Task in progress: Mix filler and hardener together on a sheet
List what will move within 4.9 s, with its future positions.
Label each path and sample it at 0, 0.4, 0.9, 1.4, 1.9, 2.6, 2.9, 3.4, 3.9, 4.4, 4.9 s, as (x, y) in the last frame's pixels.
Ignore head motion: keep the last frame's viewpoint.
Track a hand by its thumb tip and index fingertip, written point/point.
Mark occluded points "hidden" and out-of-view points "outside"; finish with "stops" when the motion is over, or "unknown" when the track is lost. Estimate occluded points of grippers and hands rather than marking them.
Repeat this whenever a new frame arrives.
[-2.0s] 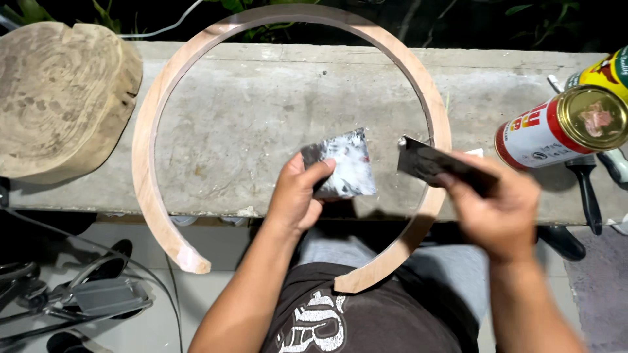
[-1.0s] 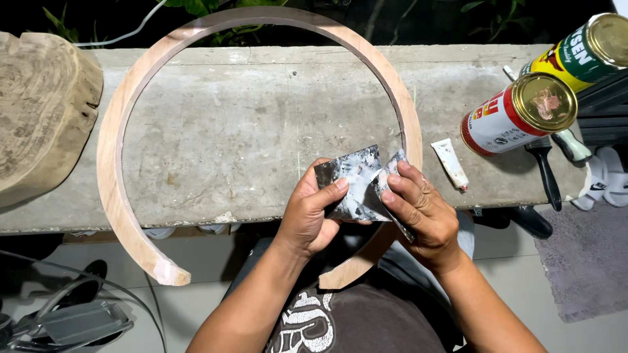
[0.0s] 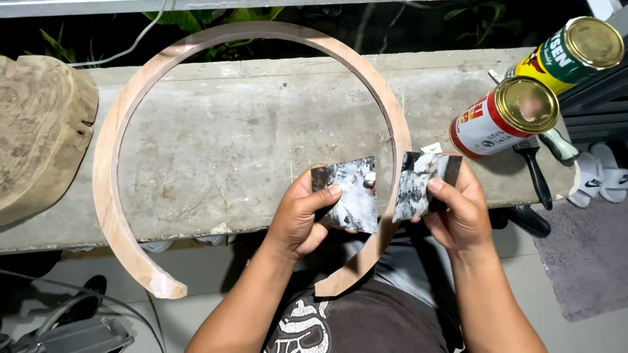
filler-stained metal scraper sheet: (347, 193) (352, 200) (345, 197) (342, 200) (331, 198) (330, 204) (326, 202) (328, 208) (325, 210) (323, 206) (327, 209)
filler-stained metal scraper sheet: (425, 184) (400, 202) (417, 180) (402, 198) (376, 195) (378, 190) (375, 194) stops
left hand: (341, 188)/(335, 177) (348, 192)/(346, 177) (339, 191)/(341, 172) (338, 193)/(340, 180) (329, 192)/(329, 180) (328, 197)/(329, 184) (321, 195)/(321, 183) (327, 201)/(327, 189) (324, 203)/(326, 187) (322, 199)/(324, 185) (327, 202)/(326, 188)
right hand: (430, 182)/(431, 165) (397, 200)/(398, 179) (416, 177)/(425, 150) (403, 195)/(404, 172) (391, 214)/(362, 204) (389, 208)/(364, 203) (389, 214)/(362, 208) (386, 214)/(359, 208) (388, 212)/(363, 210) (383, 218)/(356, 213) (383, 217)/(357, 210)

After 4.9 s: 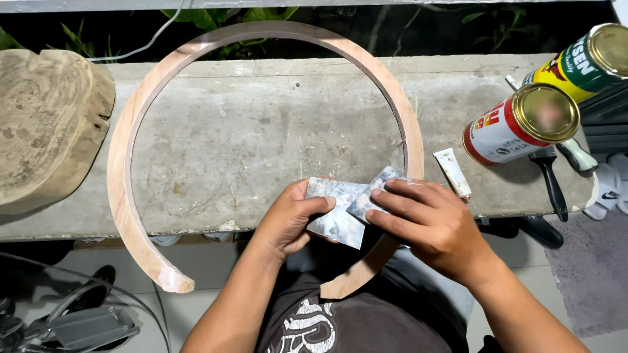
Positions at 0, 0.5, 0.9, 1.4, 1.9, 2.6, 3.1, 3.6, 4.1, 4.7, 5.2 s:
filler-stained metal scraper sheet: (337, 211) (334, 209) (335, 209) (339, 205) (345, 203) (344, 204) (339, 208) (337, 213) (335, 202) (333, 190) (338, 192)
filler-stained metal scraper sheet: (383, 199) (387, 198) (384, 194) (387, 196) (409, 200) (397, 186) (382, 189) (374, 197) (373, 199) (368, 211) (376, 209)
left hand: (336, 203)/(336, 189) (332, 200)/(332, 188) (336, 202)/(337, 188) (335, 195)/(339, 180) (338, 201)/(345, 177) (339, 200)/(348, 177) (333, 189)/(344, 181) (340, 193)/(349, 189) (332, 183)/(340, 176) (324, 177)/(325, 172) (328, 178)/(330, 166)
right hand: (394, 221)/(368, 213) (400, 228)/(377, 217) (396, 225)/(372, 214) (408, 213)/(376, 208) (410, 200)/(397, 186) (395, 189)/(389, 180) (382, 189)/(375, 182) (371, 198)/(365, 193) (369, 200)/(361, 196) (372, 242)/(355, 231) (372, 239)/(358, 225)

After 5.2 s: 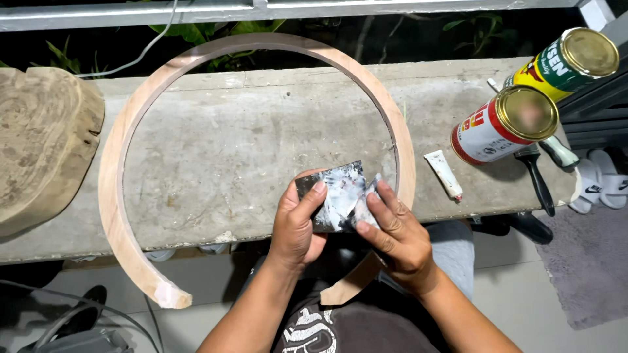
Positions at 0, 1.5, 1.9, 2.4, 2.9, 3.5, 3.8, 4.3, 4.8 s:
filler-stained metal scraper sheet: (333, 197) (361, 230) (339, 214) (341, 210) (345, 206) (331, 208) (333, 212) (333, 213) (336, 217)
filler-stained metal scraper sheet: (371, 212) (436, 200) (420, 212) (415, 197) (395, 203) (376, 206) (382, 203) stops
left hand: (322, 184)/(323, 172) (352, 210)/(356, 198) (328, 199)/(331, 189) (331, 193)/(331, 182) (336, 192)/(340, 183) (326, 192)/(326, 184) (328, 193)/(328, 186) (331, 195)/(330, 187) (334, 200)/(334, 192)
right hand: (368, 241)/(354, 228) (441, 189)/(442, 165) (417, 214)/(423, 186) (410, 196)/(421, 177) (394, 198)/(407, 181) (384, 227)/(361, 221) (394, 229)/(365, 221) (396, 223)/(366, 219) (396, 223)/(369, 223)

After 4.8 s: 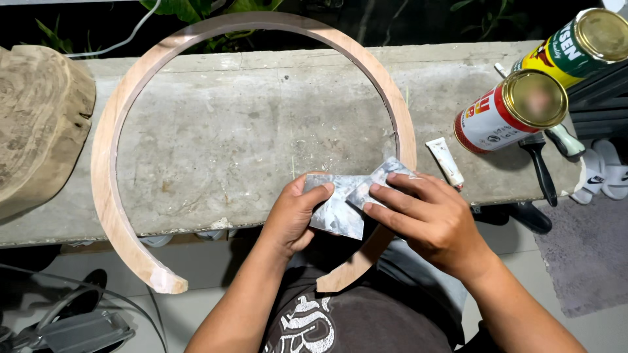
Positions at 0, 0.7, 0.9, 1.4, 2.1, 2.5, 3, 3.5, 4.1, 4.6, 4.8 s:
filler-stained metal scraper sheet: (334, 204) (332, 206) (332, 207) (334, 210) (336, 209) (339, 210) (337, 208) (343, 202) (346, 198) (347, 205) (345, 207)
filler-stained metal scraper sheet: (383, 190) (378, 193) (379, 196) (377, 195) (385, 196) (389, 196) (391, 199) (394, 193) (410, 197) (398, 189) (393, 184)
left hand: (333, 186)/(332, 179) (332, 187)/(331, 180) (332, 189)/(331, 182) (335, 192)/(334, 186) (337, 193)/(335, 186) (341, 193)/(340, 186) (339, 190)/(338, 183) (338, 188)/(338, 177) (340, 195)/(343, 183) (339, 198)/(348, 188) (335, 184)/(349, 181)
right hand: (394, 211)/(367, 211) (389, 212)/(359, 213) (394, 212)/(360, 213) (392, 211)/(358, 213) (401, 217)/(366, 214) (403, 214)/(368, 210) (409, 226)/(375, 219) (406, 225)/(374, 211) (409, 196)/(403, 183) (401, 187)/(395, 180) (391, 178)/(384, 171)

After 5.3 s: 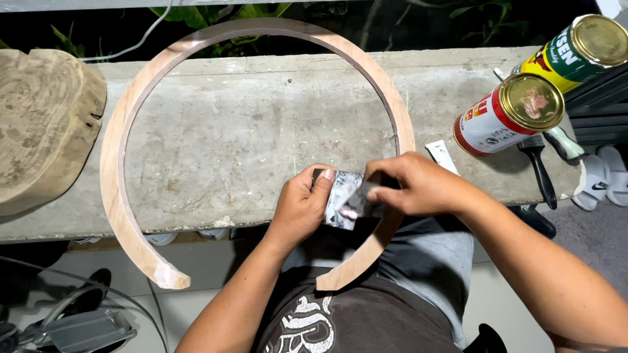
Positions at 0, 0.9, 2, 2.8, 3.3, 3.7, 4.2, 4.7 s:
filler-stained metal scraper sheet: (339, 198) (337, 187) (327, 192) (328, 192) (324, 195) (324, 197) (315, 200) (310, 201)
filler-stained metal scraper sheet: (366, 196) (375, 195) (408, 176) (375, 187) (368, 194) (368, 191) (360, 188) (353, 186)
left hand: (326, 171)/(340, 175) (323, 171)/(328, 164) (311, 170)/(317, 165) (318, 178)/(321, 172) (319, 181)/(320, 172) (321, 182)/(320, 173) (312, 183)/(311, 175) (305, 184)/(304, 175)
right hand: (372, 195)/(364, 186) (374, 220)/(360, 209) (414, 163)/(421, 152) (377, 196)/(372, 181) (366, 214)/(349, 206) (368, 212)/(347, 203) (364, 213)/(341, 204) (359, 211)/(337, 204)

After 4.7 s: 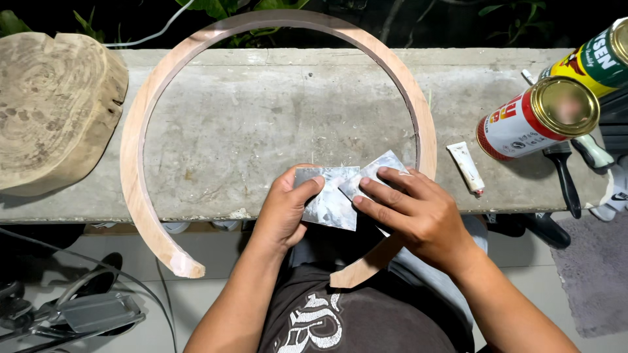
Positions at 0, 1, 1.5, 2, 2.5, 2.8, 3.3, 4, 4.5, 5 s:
filler-stained metal scraper sheet: (327, 197) (326, 199) (329, 201) (328, 198) (331, 197) (333, 195) (341, 199) (316, 176) (329, 190) (332, 200)
filler-stained metal scraper sheet: (377, 184) (384, 187) (378, 187) (379, 187) (385, 185) (388, 192) (397, 180) (397, 185) (370, 206) (407, 186)
left hand: (323, 180)/(322, 171) (322, 183)/(321, 173) (325, 184)/(323, 172) (323, 183)/(322, 172) (324, 183)/(322, 173) (325, 185)/(325, 173) (330, 194)/(335, 182) (302, 167)/(302, 156) (318, 181)/(317, 171) (313, 186)/(313, 174)
right hand: (382, 210)/(358, 202) (393, 210)/(368, 207) (388, 209)/(360, 205) (382, 212)/(361, 205) (387, 208)/(370, 203) (397, 202)/(374, 194) (397, 178)/(394, 174) (401, 184)/(388, 174) (371, 236)/(355, 222) (408, 201)/(390, 171)

